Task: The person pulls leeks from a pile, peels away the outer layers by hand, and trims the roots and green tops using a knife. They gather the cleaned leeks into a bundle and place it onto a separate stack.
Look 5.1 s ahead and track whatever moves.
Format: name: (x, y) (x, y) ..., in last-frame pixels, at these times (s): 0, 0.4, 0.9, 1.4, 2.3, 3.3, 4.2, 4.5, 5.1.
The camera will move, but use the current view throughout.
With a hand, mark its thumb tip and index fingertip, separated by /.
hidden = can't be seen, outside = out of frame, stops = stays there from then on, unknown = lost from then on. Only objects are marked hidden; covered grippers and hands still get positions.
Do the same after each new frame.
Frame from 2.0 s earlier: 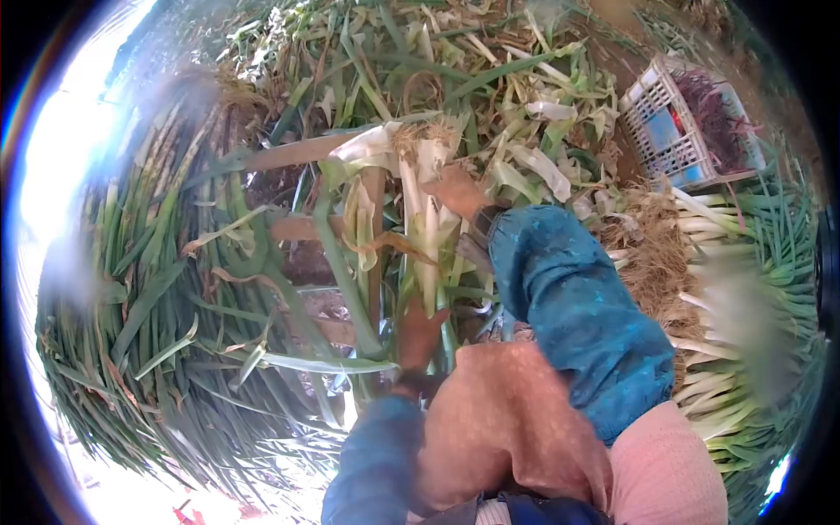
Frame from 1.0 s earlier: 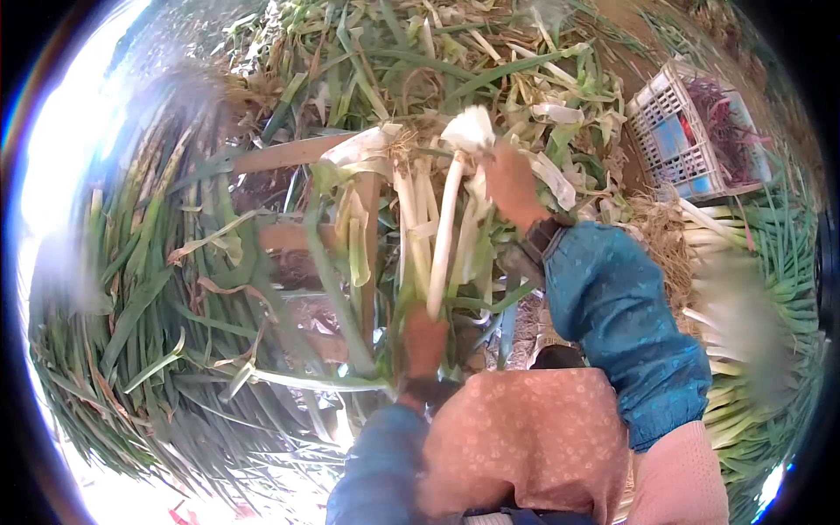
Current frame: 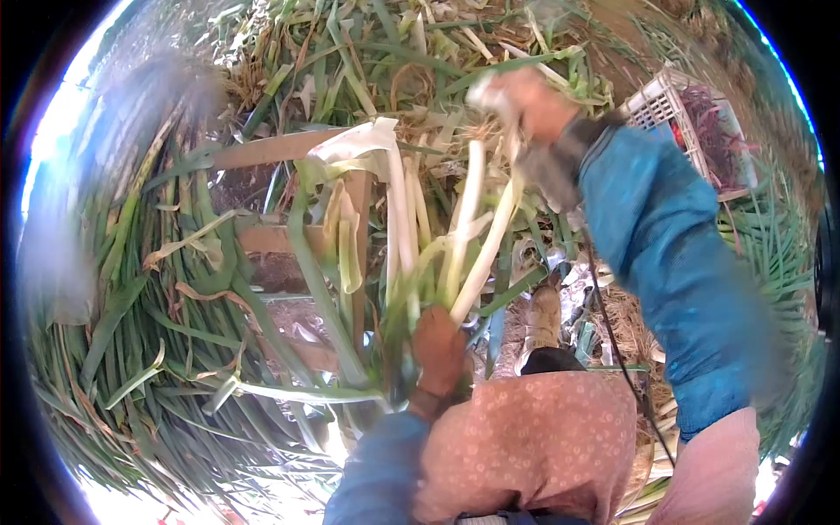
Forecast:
bunch of peeled leeks: (440, 282) (445, 292) (423, 285) (407, 272) (428, 281) (441, 275) (319, 392) hidden outside
left hand: (453, 329)/(443, 319) (458, 327)/(453, 318) (437, 320)/(420, 308) (417, 285)/(379, 265) (416, 272)/(397, 266) (430, 274)/(436, 265) (308, 450)/(323, 355) unknown
right hand: (489, 108)/(490, 97) (443, 226)/(432, 179) (562, 59)/(564, 57) (421, 273)/(426, 261) (445, 240)/(437, 248) (451, 257)/(434, 265) (328, 468)/(338, 305) unknown

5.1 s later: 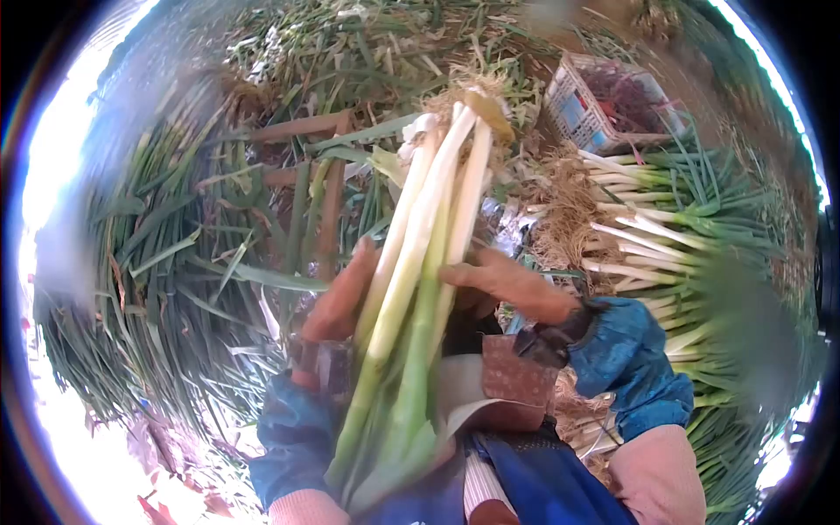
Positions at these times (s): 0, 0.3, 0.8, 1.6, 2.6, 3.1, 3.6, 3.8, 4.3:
bunch of peeled leeks: (409, 295) (405, 292) (398, 301) (379, 318) (411, 277) (418, 266) (424, 270) (422, 266) (425, 263)
left hand: (366, 246)/(404, 256) (365, 237)/(402, 248) (378, 281)/(382, 243) (378, 259)/(385, 238) (408, 289)/(404, 242) (409, 282)/(402, 236) unknown
right hand: (447, 272)/(438, 257) (427, 254)/(423, 192) (421, 263)/(414, 244) (388, 352)/(400, 346) (483, 55)/(508, 55) (444, 132)/(449, 124) (444, 133)/(451, 126) (470, 102)/(481, 88) (479, 101)/(483, 98)

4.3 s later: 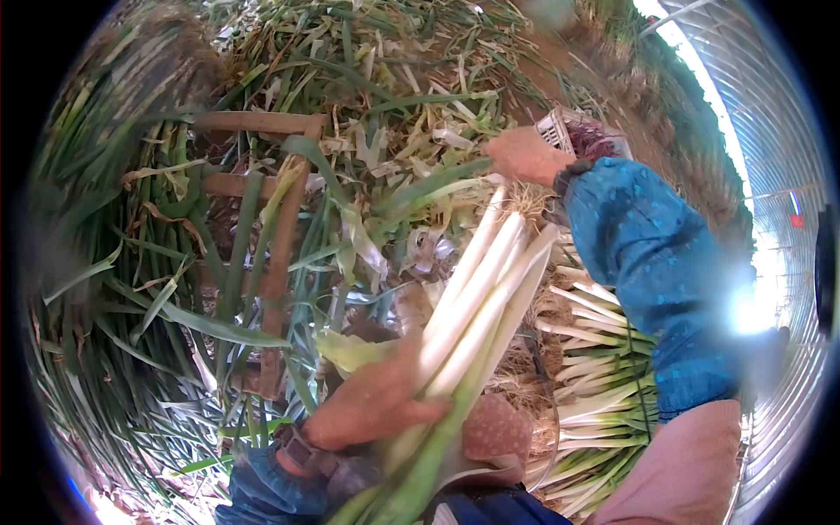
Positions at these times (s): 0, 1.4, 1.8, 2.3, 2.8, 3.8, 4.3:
bunch of peeled leeks: (446, 374) (436, 373) (435, 366) (459, 379) (473, 398) (496, 474) (482, 418)
left hand: (444, 406)/(421, 335) (429, 408)/(418, 327) (426, 402)/(413, 328) (445, 409)/(426, 363) (467, 429)/(442, 366) (493, 494)/(477, 444) (449, 447)/(437, 406)
right hand: (499, 161)/(502, 157) (513, 227)/(522, 204) (578, 129)/(580, 122) (543, 175)/(543, 168) (480, 273)/(476, 220) (488, 234)/(489, 216) (442, 393)/(457, 347)

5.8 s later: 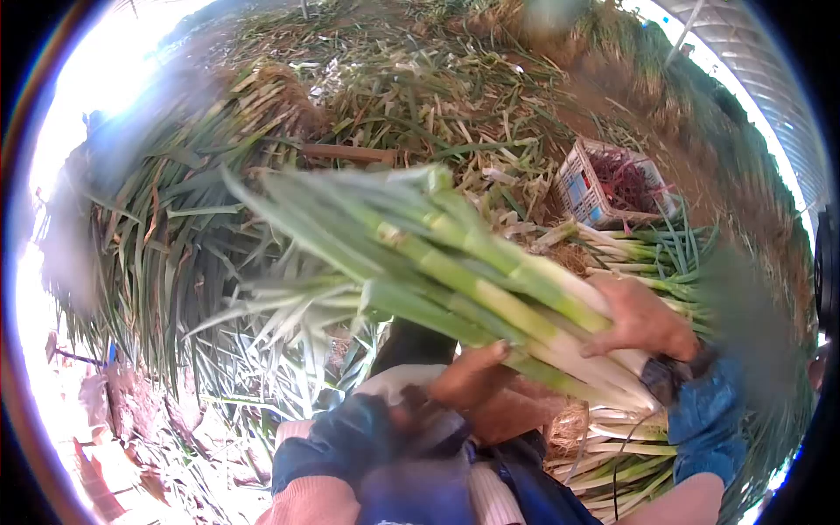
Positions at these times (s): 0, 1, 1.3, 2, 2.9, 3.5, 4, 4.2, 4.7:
bunch of peeled leeks: (505, 295) (358, 242) (353, 277) (400, 208) (712, 424) (681, 447) (670, 436) (660, 438) (661, 432)
left hand: (515, 342)/(539, 314) (335, 238)/(343, 240) (332, 292)/(344, 289) (504, 269)/(506, 269) (665, 458)/(658, 456) (618, 460)/(631, 459) (633, 456)/(640, 450) (623, 457)/(630, 446) (599, 332)/(600, 326)
right hand: (581, 356)/(585, 292) (349, 241)/(351, 244) (364, 287)/(352, 276) (473, 231)/(490, 218) (696, 435)/(704, 447) (701, 443)/(718, 450) (703, 412)/(717, 408) (701, 412)/(716, 407) (695, 407)/(706, 402)

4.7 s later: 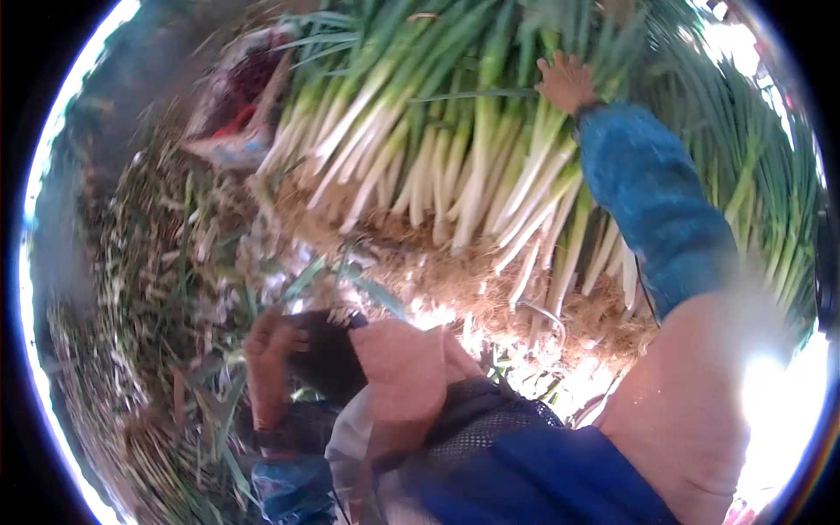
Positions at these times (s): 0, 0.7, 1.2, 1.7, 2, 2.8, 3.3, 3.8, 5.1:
metal trimming tool with hose: hidden hidden hidden (182, 393) (190, 392) (196, 393) (198, 366) (222, 292) (219, 316)
left hand: (294, 330)/(295, 310) (282, 499)/(276, 507) (274, 477)/(269, 500) (230, 463)/(208, 465) (210, 420)/(205, 417) (178, 410)/(173, 403) (309, 408)/(303, 417) (310, 399)/(310, 407) (337, 395)/(332, 396)
right hand: (539, 87)/(542, 66) (336, 319)/(336, 303) (320, 342)/(322, 334) (221, 424)/(213, 410) (225, 424)/(221, 410) (226, 415)/(222, 404) (222, 389)/(227, 383) (243, 335)/(247, 335) (236, 363)/(245, 339)

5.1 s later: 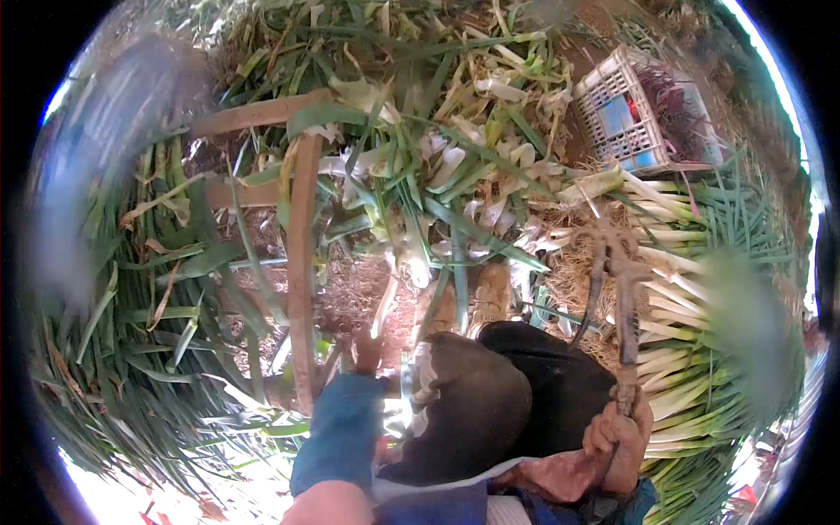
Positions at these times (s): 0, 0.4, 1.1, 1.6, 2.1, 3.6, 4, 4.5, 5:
metal trimming tool with hose: (626, 315) (558, 368) hidden hidden hidden hidden (497, 275) (270, 238) (243, 503)
single peeled leek: (381, 319) (371, 312) (402, 461) (541, 450) (679, 399) hidden hidden hidden hidden
bunch of unpeeled leeks: hidden hidden hidden hidden hidden (180, 256) (168, 251) (186, 283) (186, 283)
left hand: (379, 334)/(371, 327) (375, 331)/(388, 316) (382, 489)/(392, 467) outside/(591, 488) (349, 333)/(337, 275) (200, 339)/(169, 338) (186, 350)/(173, 337) (217, 427)/(184, 398) (181, 470)/(204, 468)
right hand: (616, 410)/(618, 381) (560, 439)/(575, 395) (555, 244)/(565, 231) (520, 388)/(532, 366) (706, 378)/(708, 370) (470, 346)/(463, 331) (495, 265)/(500, 268) (378, 409)/(385, 345) outside/(297, 514)

